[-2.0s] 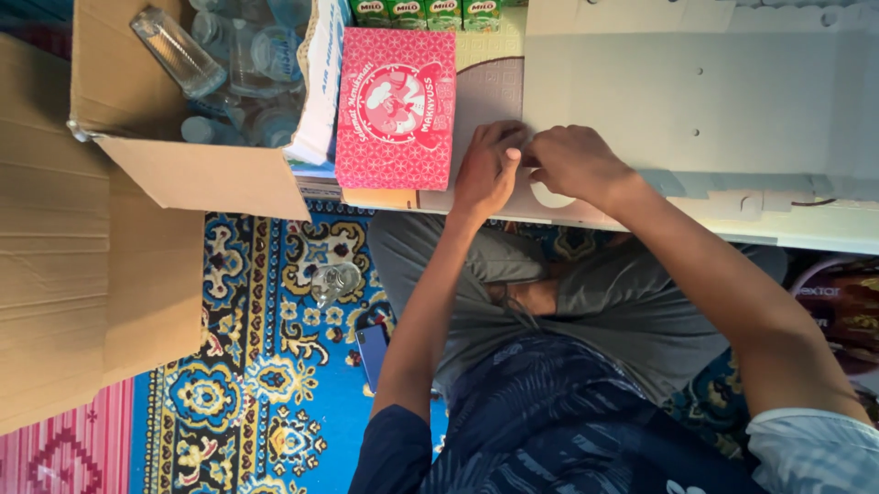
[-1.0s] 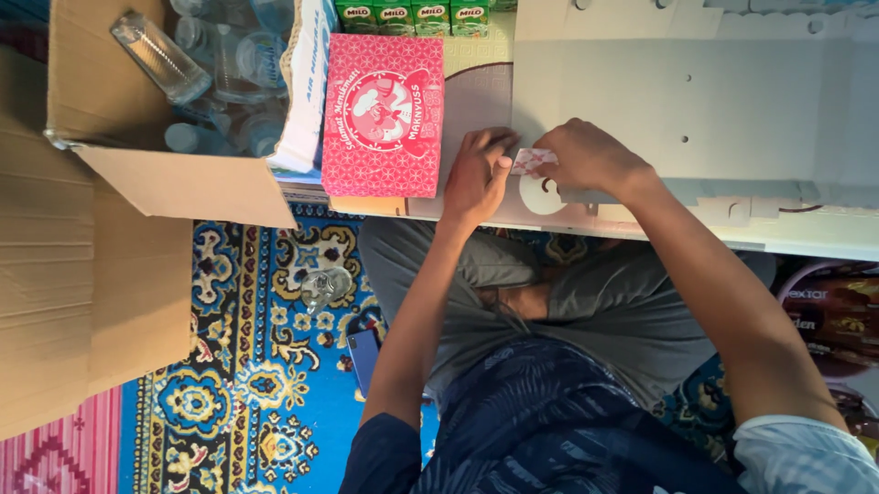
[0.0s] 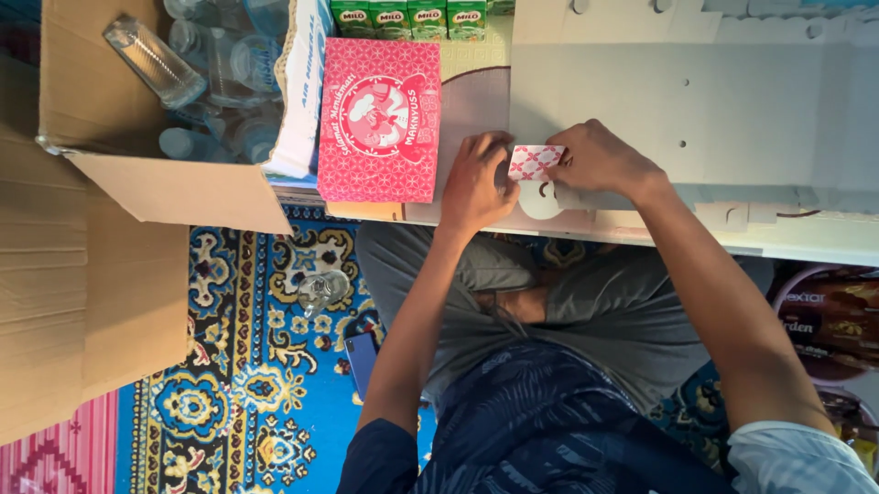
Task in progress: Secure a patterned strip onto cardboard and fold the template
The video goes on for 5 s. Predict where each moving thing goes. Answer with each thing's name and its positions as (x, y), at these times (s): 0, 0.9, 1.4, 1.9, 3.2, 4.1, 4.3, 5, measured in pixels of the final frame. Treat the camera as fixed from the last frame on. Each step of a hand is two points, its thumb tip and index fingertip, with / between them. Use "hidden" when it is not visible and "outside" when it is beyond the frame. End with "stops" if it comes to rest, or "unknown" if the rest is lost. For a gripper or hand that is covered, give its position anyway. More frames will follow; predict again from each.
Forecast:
left hand: (509, 183)/(504, 168) (500, 181)/(513, 146) (493, 178)/(513, 146) (493, 179)/(513, 149) (491, 178)/(511, 151) (498, 173)/(513, 153) (497, 173)/(511, 152) (492, 177)/(508, 150)
right hand: (548, 175)/(551, 162) (540, 178)/(530, 159) (534, 181)/(527, 159) (530, 182)/(527, 168) (541, 173)/(539, 160) (517, 184)/(525, 168) (516, 176)/(524, 164) (541, 171)/(541, 152)

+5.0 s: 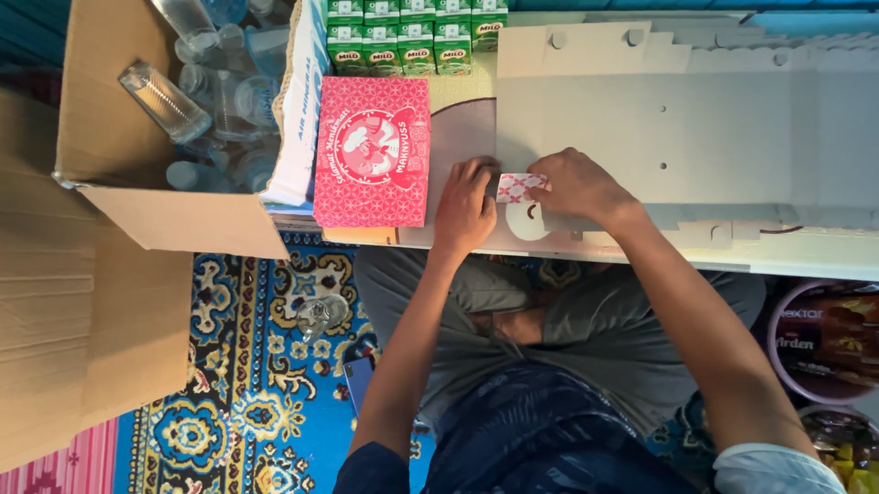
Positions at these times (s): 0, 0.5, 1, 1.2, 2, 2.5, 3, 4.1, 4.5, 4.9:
cardboard box template with pink patterned underside: (657, 136) (655, 136) (656, 135) (656, 134) (653, 136) (654, 136) (657, 137) (666, 163) (673, 168) (673, 167)
left hand: (483, 200)/(497, 174) (485, 200)/(497, 180) (486, 200)/(498, 182) (484, 198)/(497, 175) (486, 195)/(497, 177) (484, 198)/(498, 178) (482, 199)/(498, 182) (521, 207)/(508, 177) (522, 203)/(505, 165) (536, 195)/(504, 157)
right hand: (529, 193)/(529, 176) (533, 195)/(531, 184) (524, 197)/(517, 183) (524, 193)/(521, 175) (509, 202)/(511, 191) (531, 198)/(530, 177) (522, 229)/(529, 198) (567, 258)/(550, 227) (582, 231)/(590, 172) (546, 144)/(560, 99)

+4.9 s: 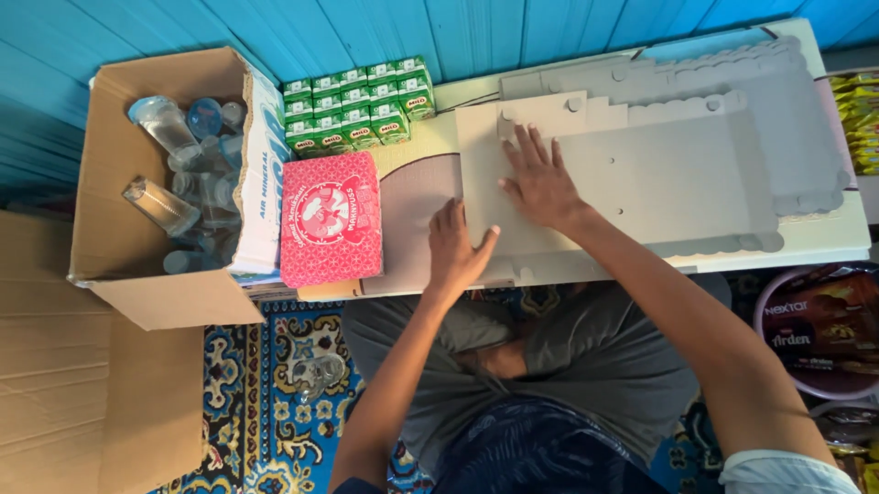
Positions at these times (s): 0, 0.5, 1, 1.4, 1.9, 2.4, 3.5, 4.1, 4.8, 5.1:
left hand: (497, 229)/(465, 201) (513, 249)/(483, 207) (511, 228)/(469, 204) (505, 226)/(466, 201) (512, 234)/(478, 193) (519, 243)/(482, 192) (516, 283)/(472, 227) (518, 281)/(487, 236) (540, 276)/(515, 230) (509, 214)/(494, 185)

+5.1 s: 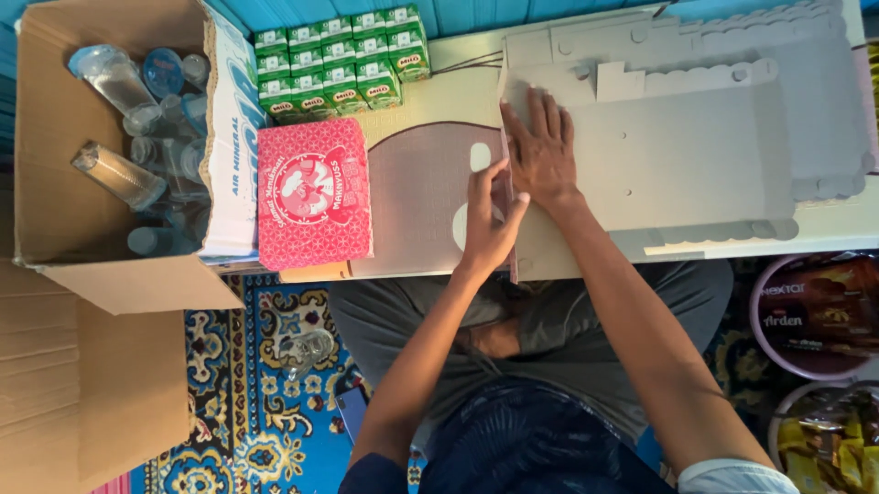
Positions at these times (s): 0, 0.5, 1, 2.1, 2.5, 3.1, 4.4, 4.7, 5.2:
left hand: (524, 195)/(508, 160) (546, 190)/(519, 140) (532, 187)/(511, 138) (498, 162)/(468, 119) (520, 154)/(492, 109) (511, 128)/(512, 93) (538, 114)/(516, 69) (520, 124)/(468, 76) (528, 176)/(499, 129)
right hand: (510, 138)/(503, 103) (505, 143)/(509, 113) (511, 138)/(513, 110) (523, 137)/(526, 104) (505, 169)/(506, 121) (503, 167)/(507, 124) (490, 179)/(512, 120) (498, 174)/(509, 124) (510, 165)/(506, 126)

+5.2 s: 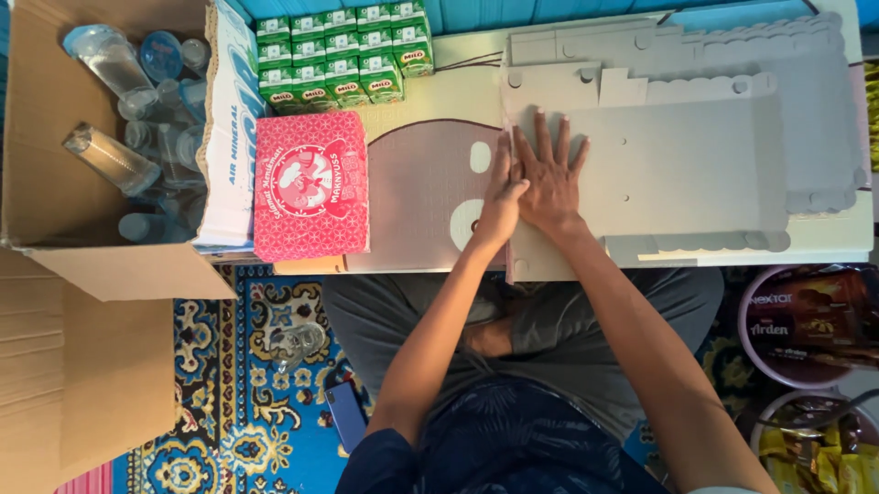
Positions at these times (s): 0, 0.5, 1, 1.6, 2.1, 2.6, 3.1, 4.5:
cardboard box template with pink patterned underside: (628, 169) (622, 168) (612, 163) (611, 164) (614, 163) (612, 162) (612, 160) (612, 145)
left hand: (532, 177)/(505, 129) (493, 196)/(477, 157) (495, 193)/(482, 160) (508, 202)/(488, 166) (500, 204)/(487, 169) (497, 224)/(488, 190) (529, 229)/(510, 187) (530, 157)/(514, 115)
right hand: (514, 165)/(513, 126) (508, 162)/(508, 125) (502, 193)/(498, 156) (501, 195)/(497, 157) (501, 191)/(502, 156) (507, 209)/(507, 170) (510, 225)/(507, 178) (500, 154)/(502, 110)

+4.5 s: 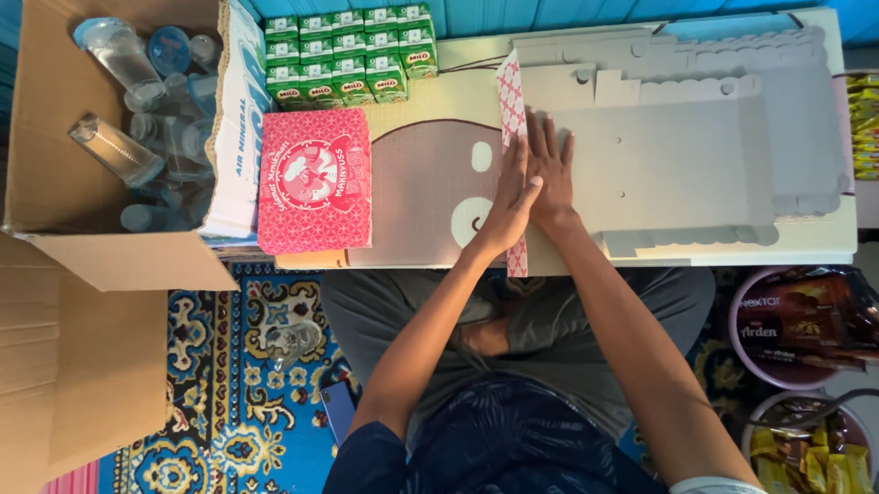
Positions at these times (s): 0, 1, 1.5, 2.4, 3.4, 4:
left hand: (543, 176)/(526, 134) (540, 150)/(517, 108) (524, 135)/(501, 99) (545, 134)/(528, 92) (506, 201)/(492, 168) (494, 215)/(484, 182)
right hand: (509, 171)/(512, 128) (505, 159)/(509, 109) (506, 149)/(511, 108) (514, 152)/(515, 108) (514, 144)/(513, 109) (508, 182)/(511, 146)

